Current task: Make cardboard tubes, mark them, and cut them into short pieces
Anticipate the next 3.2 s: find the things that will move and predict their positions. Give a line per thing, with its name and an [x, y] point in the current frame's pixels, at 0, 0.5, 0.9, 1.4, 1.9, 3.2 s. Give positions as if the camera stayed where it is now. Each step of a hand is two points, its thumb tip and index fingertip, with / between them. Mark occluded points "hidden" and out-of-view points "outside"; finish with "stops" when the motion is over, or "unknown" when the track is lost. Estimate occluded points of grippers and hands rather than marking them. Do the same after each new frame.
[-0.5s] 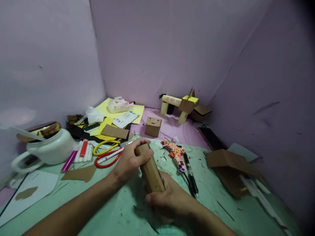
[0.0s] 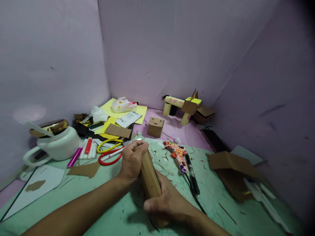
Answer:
brown cardboard tube: [152, 184] [151, 177] [175, 157] [169, 161] [163, 166] [151, 173]
thin white marker: [113, 153] [113, 153] [121, 149] [125, 146] [106, 131] [107, 130]
left hand: [149, 143]/[147, 147] [150, 142]/[149, 146] [115, 147]/[118, 145] [118, 149]/[119, 152] [104, 138]/[100, 138] [101, 134]/[101, 135]
right hand: [142, 211]/[141, 178] [143, 203]/[142, 177] [165, 161]/[165, 159] [160, 167]/[161, 161] [154, 178]/[155, 169] [152, 200]/[145, 171]

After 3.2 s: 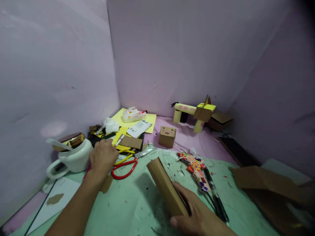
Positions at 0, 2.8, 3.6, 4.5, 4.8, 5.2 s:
brown cardboard tube: [168, 193] [156, 165] [156, 165] [156, 165] hidden hidden
small cardboard animal head: [167, 136] [174, 125] [173, 121] stops
right hand: [172, 227]/[160, 188] [177, 121]/[179, 119] [194, 139]/[191, 141] [183, 145]/[178, 147] [133, 175]/[124, 159] [155, 134]/[155, 134]

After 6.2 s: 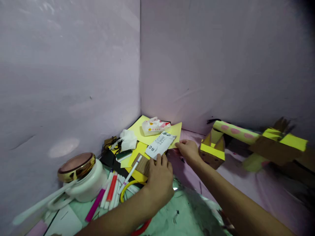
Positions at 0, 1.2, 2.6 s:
pale yellow paper sheet: [150, 137] [164, 143] [159, 121]
plastic tissue pack: [155, 127] [171, 128] hidden
white printed label card: [160, 145] [155, 138] [155, 141]
left hand: [172, 185]/[169, 162] [165, 168]/[162, 156] [147, 139]/[145, 136]
right hand: [172, 142]/[173, 141] [179, 135]/[180, 135] [185, 127]/[183, 115]

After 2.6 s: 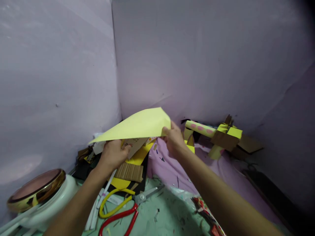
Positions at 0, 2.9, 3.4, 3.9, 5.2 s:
pale yellow paper sheet: [138, 126] [131, 136] [135, 137] [133, 136] [125, 131]
bright yellow paper sheet: [138, 156] hidden hidden hidden [144, 168]
corrugated cardboard rectangle: [129, 172] hidden [134, 175] [134, 175] [135, 184]
left hand: [128, 145]/[126, 142] [135, 147]/[130, 149] [145, 155]/[151, 138] [148, 148]/[148, 139] [140, 139]/[138, 134]

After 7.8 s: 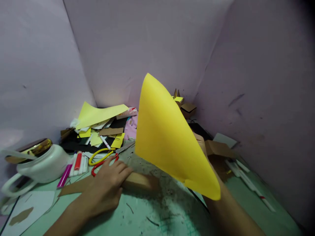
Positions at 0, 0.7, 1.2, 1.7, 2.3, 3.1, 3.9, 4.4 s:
brown cardboard tube: [133, 183] [132, 186] [131, 188] [128, 187] [111, 161] [128, 172] [141, 177] [141, 177]
bright yellow paper sheet: [170, 139] [143, 184] [140, 196] [141, 191] [138, 107] [122, 127] stops
right hand: [180, 127]/[172, 134] [159, 165]/[158, 154] [167, 191]/[168, 166] [164, 186]/[163, 167] [156, 112]/[151, 104] [142, 167]/[141, 155] [155, 193]/[153, 165] [151, 191]/[152, 174]

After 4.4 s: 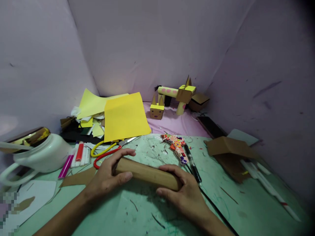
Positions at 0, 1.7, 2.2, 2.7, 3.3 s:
brown cardboard tube: [147, 174] [168, 164] [168, 165] [159, 173] [157, 173]
red and yellow scissors: [113, 147] [116, 150] [96, 155] [97, 152] [103, 153]
left hand: [133, 172]/[134, 154] [102, 159]/[113, 145] [95, 158]/[95, 150] [101, 153]/[93, 148] [104, 155]/[97, 150]
right hand: [158, 189]/[158, 170] [162, 174]/[157, 161] [163, 176]/[156, 162] [160, 190]/[152, 169] [159, 186]/[155, 178]

